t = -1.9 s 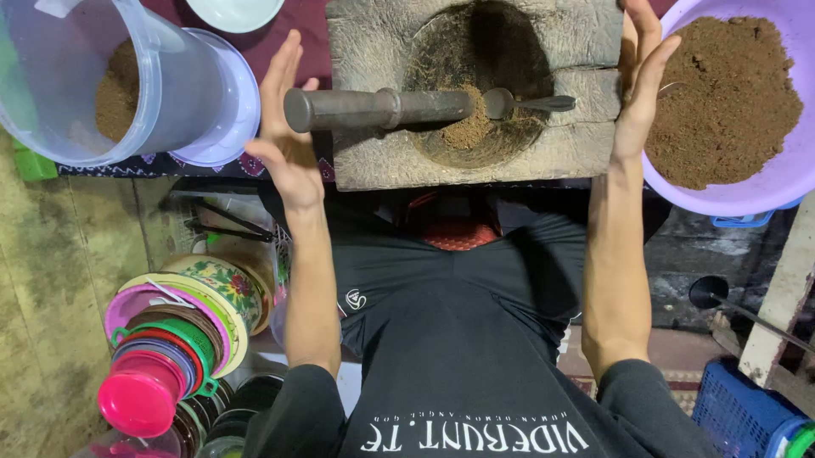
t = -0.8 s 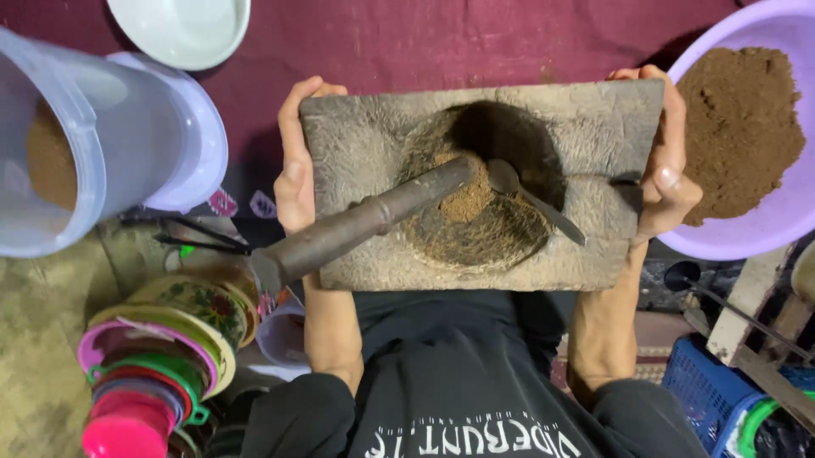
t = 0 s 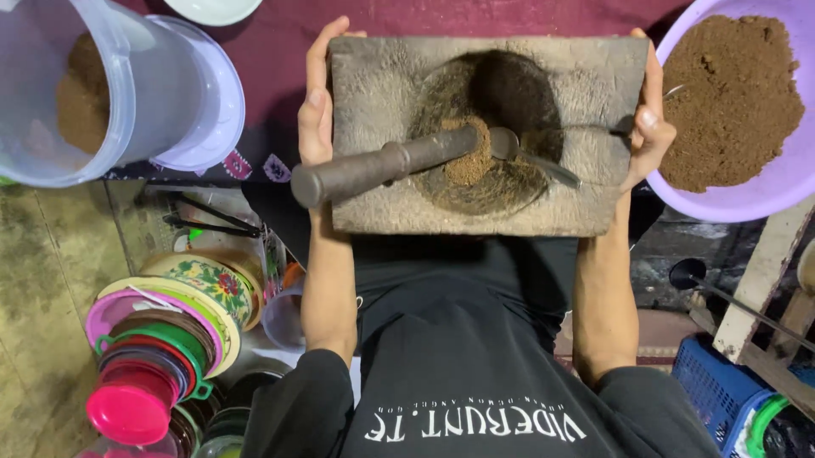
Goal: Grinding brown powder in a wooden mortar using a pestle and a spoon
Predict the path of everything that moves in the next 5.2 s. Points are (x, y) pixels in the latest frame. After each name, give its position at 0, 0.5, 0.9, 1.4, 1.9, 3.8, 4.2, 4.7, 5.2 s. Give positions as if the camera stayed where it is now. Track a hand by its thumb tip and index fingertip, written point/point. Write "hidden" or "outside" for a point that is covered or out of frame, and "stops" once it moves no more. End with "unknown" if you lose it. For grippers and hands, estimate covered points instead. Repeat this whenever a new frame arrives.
dark wooden pestle: (392, 160) (393, 150) (401, 202) (399, 189) (402, 187) (456, 199) (439, 230) (472, 227) (479, 195)
dark metal spoon: (530, 158) (531, 160) (536, 175) (536, 175) (532, 137) (565, 185) (519, 149) (560, 102) (551, 211)
left hand: (320, 94)/(343, 26) (342, 84)/(324, 34) (255, 286)/(272, 139) (384, 187)/(376, 136) (383, 152)/(389, 155) (461, 162)/(451, 205) (372, 214)/(384, 255) (465, 210)/(458, 239) (476, 146)/(478, 183)
right hand: (640, 111)/(639, 39) (638, 104)/(646, 45) (616, 203)/(625, 151) (557, 183)/(547, 159) (536, 151)/(532, 137) (588, 211)/(585, 197) (537, 153)/(521, 131) (570, 114)/(572, 107) (569, 243)/(565, 231)

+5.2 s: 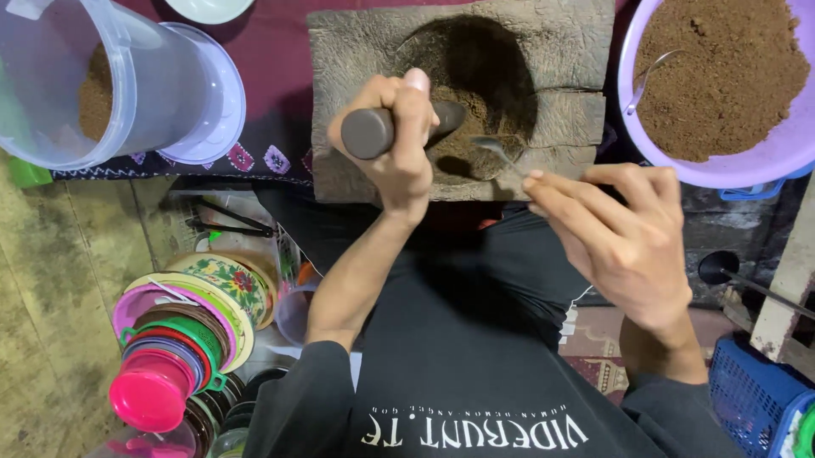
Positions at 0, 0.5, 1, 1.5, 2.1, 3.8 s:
dark wooden pestle: (407, 125) (386, 161) (408, 151) (414, 123) (390, 165) (409, 163)
dark metal spoon: (512, 163) (487, 104) (495, 69) (507, 168) (491, 87) (521, 81)
left hand: (408, 83)/(423, 128) (369, 142)/(375, 193) (412, 117)/(423, 157) (426, 77)/(435, 122) (378, 149)/(384, 186) (413, 141)/(423, 179)
right hand: (531, 193)/(525, 181) (494, 105)/(495, 90) (497, 72)/(504, 65) (523, 199)/(519, 185) (502, 84)/(505, 76) (535, 79)/(544, 76)

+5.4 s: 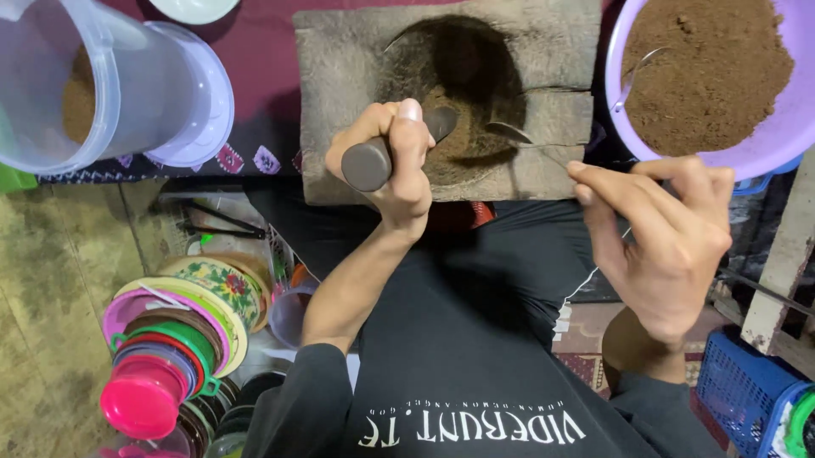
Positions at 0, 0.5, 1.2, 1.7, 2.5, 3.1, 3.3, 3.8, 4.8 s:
dark wooden pestle: (407, 141) (352, 172) (370, 174) (406, 133) (423, 146) (417, 127) (416, 120) (400, 166) (406, 125)
dark metal spoon: (537, 146) (475, 100) (474, 111) (520, 155) (516, 69) (516, 162) (504, 171) (507, 61) (503, 162)
left hand: (405, 108)/(412, 156) (309, 165)/(325, 209) (339, 169)/(349, 213) (409, 85)/(416, 133) (444, 113)/(419, 170) (439, 80)/(432, 134) (430, 70)/(428, 128) (420, 147)/(413, 201) (421, 74)/(427, 128)
right hand: (579, 169)/(573, 162) (487, 97)/(482, 87) (475, 117)/(474, 100) (555, 173)/(555, 158) (535, 76)/(536, 72) (539, 181)/(535, 171) (518, 182)/(518, 168) (522, 61)/(529, 55) (527, 193)/(525, 184)

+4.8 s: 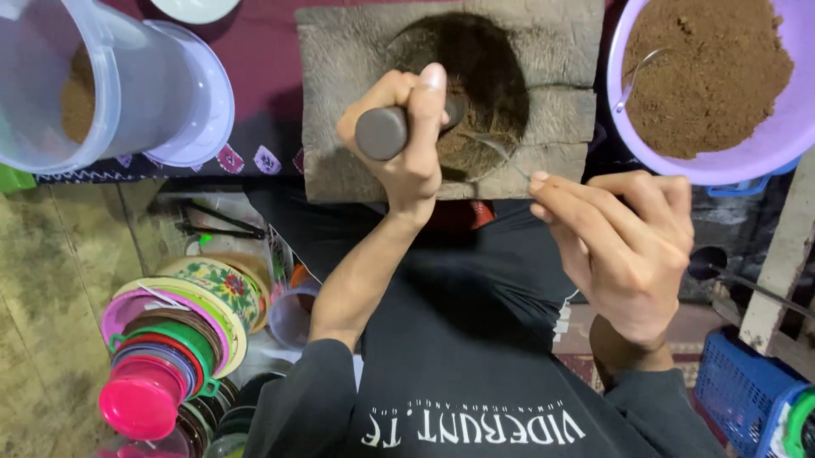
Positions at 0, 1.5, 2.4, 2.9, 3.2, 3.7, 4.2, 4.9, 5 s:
dark wooden pestle: (415, 122) (412, 119) (414, 151) (391, 167) (422, 121) (396, 159) (406, 159) (421, 120) (417, 118)
dark metal spoon: (512, 160) (487, 152) (518, 81) (485, 137) (502, 190) (494, 97) (496, 78) (493, 186) (483, 171)
left hand: (432, 70)/(436, 126) (419, 80)/(429, 128) (422, 122)/(436, 154) (385, 152)/(389, 207) (440, 72)/(433, 131) (382, 142)/(391, 200) (411, 134)/(411, 181) (436, 65)/(436, 126) (424, 69)/(429, 129)
right hand: (535, 192)/(533, 183) (501, 167)/(502, 156) (541, 80)/(547, 77) (496, 144)/(491, 124) (526, 206)/(526, 195) (504, 95)/(501, 85) (508, 86)/(513, 79) (507, 198)/(509, 190) (498, 177)/(500, 162)

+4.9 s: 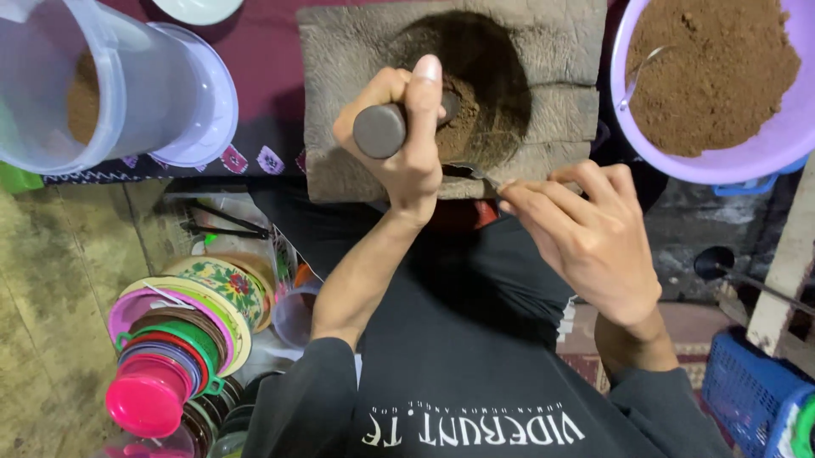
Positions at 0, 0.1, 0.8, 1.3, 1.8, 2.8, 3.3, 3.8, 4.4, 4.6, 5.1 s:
dark wooden pestle: (414, 117) (409, 116) (412, 157) (409, 131) (401, 145) (385, 171) (407, 121) (411, 152) (393, 157) (416, 108) (404, 136)
dark metal spoon: (489, 182) (479, 167) (514, 74) (479, 169) (494, 136) (480, 156) (487, 173) (526, 61) (485, 135) (480, 171) (502, 126)
left hand: (426, 61)/(428, 123) (415, 65)/(422, 126) (430, 136)/(421, 182) (423, 91)/(420, 153) (383, 125)/(392, 168) (341, 185)/(344, 211) (401, 75)/(409, 127) (417, 124)/(417, 170) (380, 132)/(386, 187) (426, 68)/(428, 123) (397, 96)/(398, 154)
right hand: (504, 194)/(505, 186) (495, 173)/(496, 158) (539, 70)/(553, 74) (497, 175)/(499, 160) (507, 133)/(507, 118) (500, 164)/(499, 144) (503, 176)/(510, 161) (549, 49)/(571, 59) (495, 139)/(499, 126) (496, 180)/(499, 166) (536, 110)/(546, 113)

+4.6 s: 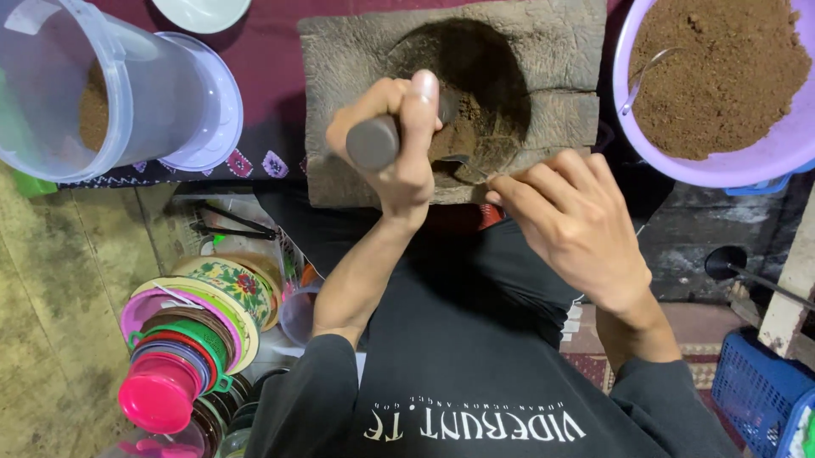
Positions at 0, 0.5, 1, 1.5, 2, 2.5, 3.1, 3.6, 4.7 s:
dark wooden pestle: (410, 123) (400, 149) (394, 161) (383, 148) (372, 154) (402, 161) (378, 180) (398, 168) (317, 170)
dark metal spoon: (478, 181) (499, 138) (491, 108) (489, 176) (500, 170) (543, 77) (497, 105) (497, 86) (513, 126)
left hand: (419, 85)/(423, 137) (392, 111)/(395, 166) (375, 149)/(383, 192) (369, 131)/(384, 162) (345, 119)/(368, 167) (406, 120)/(419, 164) (355, 173)/(365, 211) (377, 141)/(389, 192) (162, 180)/(228, 214)
right hand: (494, 190)/(497, 176) (531, 123)/(542, 125) (500, 109)/(512, 98) (507, 191)/(510, 170) (523, 176)/(534, 164) (585, 60)/(592, 82) (511, 113)/(525, 111) (506, 88)/(519, 84) (532, 125)/(555, 130)

